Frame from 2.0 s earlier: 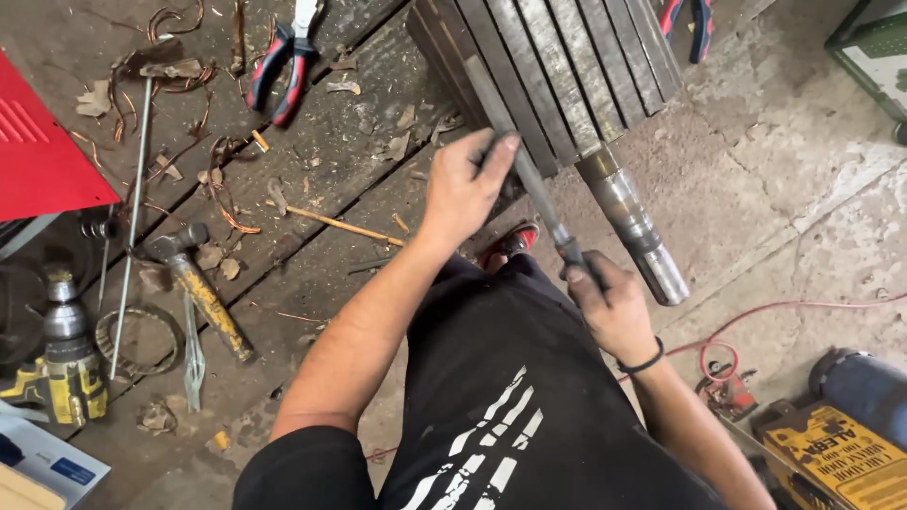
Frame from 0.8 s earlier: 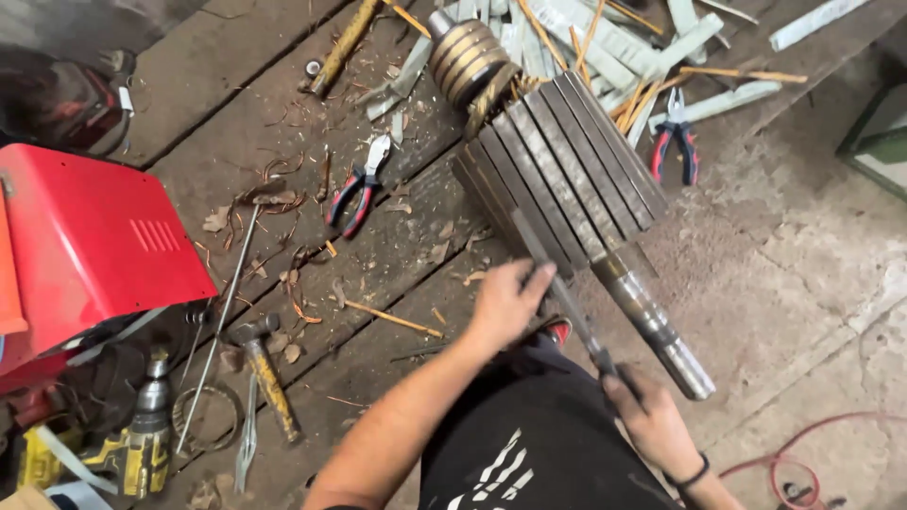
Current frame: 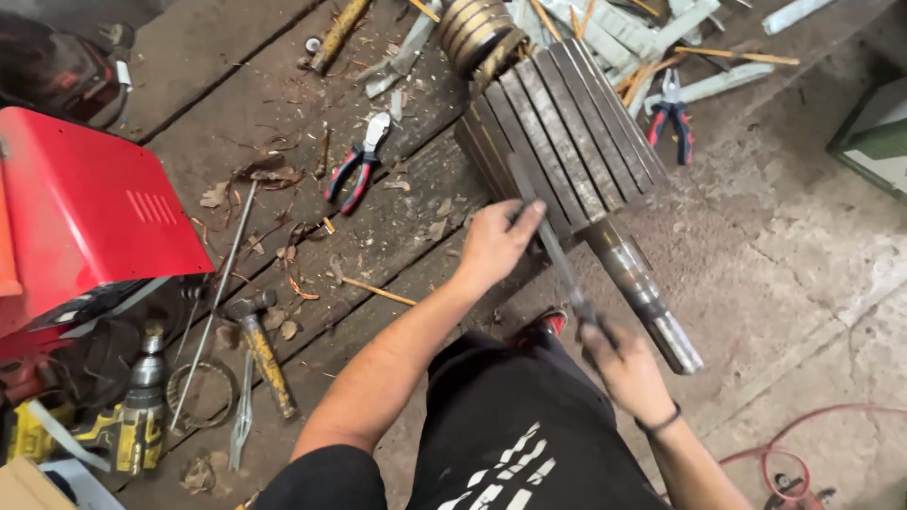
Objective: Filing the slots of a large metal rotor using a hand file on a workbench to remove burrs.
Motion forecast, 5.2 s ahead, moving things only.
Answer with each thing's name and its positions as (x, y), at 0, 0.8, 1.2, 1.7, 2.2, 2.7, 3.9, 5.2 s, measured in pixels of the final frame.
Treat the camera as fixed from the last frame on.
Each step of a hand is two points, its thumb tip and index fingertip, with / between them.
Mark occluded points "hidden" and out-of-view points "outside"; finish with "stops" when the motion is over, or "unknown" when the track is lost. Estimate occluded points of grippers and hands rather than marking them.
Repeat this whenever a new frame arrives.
metal hand file with black handle: (557, 255) (566, 287) (534, 223) (551, 255) (534, 222) (524, 191) (550, 286) (543, 233)
left hand: (542, 209)/(522, 242) (549, 245)/(545, 257) (515, 160)/(507, 170) (537, 211)/(512, 242) (516, 181)/(515, 203) (507, 132)/(501, 158) (534, 222)/(527, 255) (524, 180)/(503, 216)
right hand: (586, 332)/(588, 358) (600, 362)/(584, 372) (570, 292)/(561, 309) (589, 343)/(580, 358) (557, 314)/(549, 329) (554, 271)/(551, 281) (588, 354)/(581, 361) (572, 306)/(570, 326)

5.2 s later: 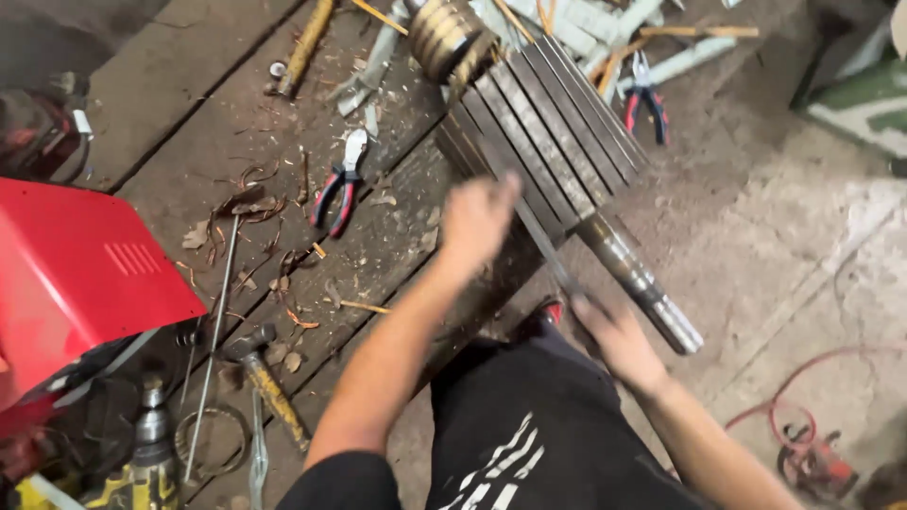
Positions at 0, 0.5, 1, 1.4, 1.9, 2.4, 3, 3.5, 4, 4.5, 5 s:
metal hand file with black handle: (537, 234) (532, 323) (506, 277) (522, 282) (482, 278) (429, 265) (460, 272) stops
large slotted metal rotor with shaft: (541, 137) (541, 137) (541, 137) (541, 137) (541, 137) (541, 137) (541, 137) (541, 137) (561, 143) (568, 133) (595, 113)
left hand: (514, 185)/(496, 223) (500, 289)/(490, 309) (480, 240)/(488, 259) (510, 246)/(499, 262) (462, 320)/(455, 310) (372, 345)/(361, 339) (421, 326)/(410, 320) (477, 84)/(466, 77) (489, 88)/(465, 72) (487, 121)/(449, 112) (564, 80)/(514, 56)
right hand: (577, 304)/(577, 324) (578, 380)/(579, 381) (535, 352)/(544, 339) (539, 358)/(550, 356) (501, 342)/(514, 340) (456, 317)/(470, 312) (522, 326)/(529, 301) (691, 276)/(685, 244) (667, 309)/(646, 268) (728, 231)/(691, 206) (732, 201)/(681, 178)

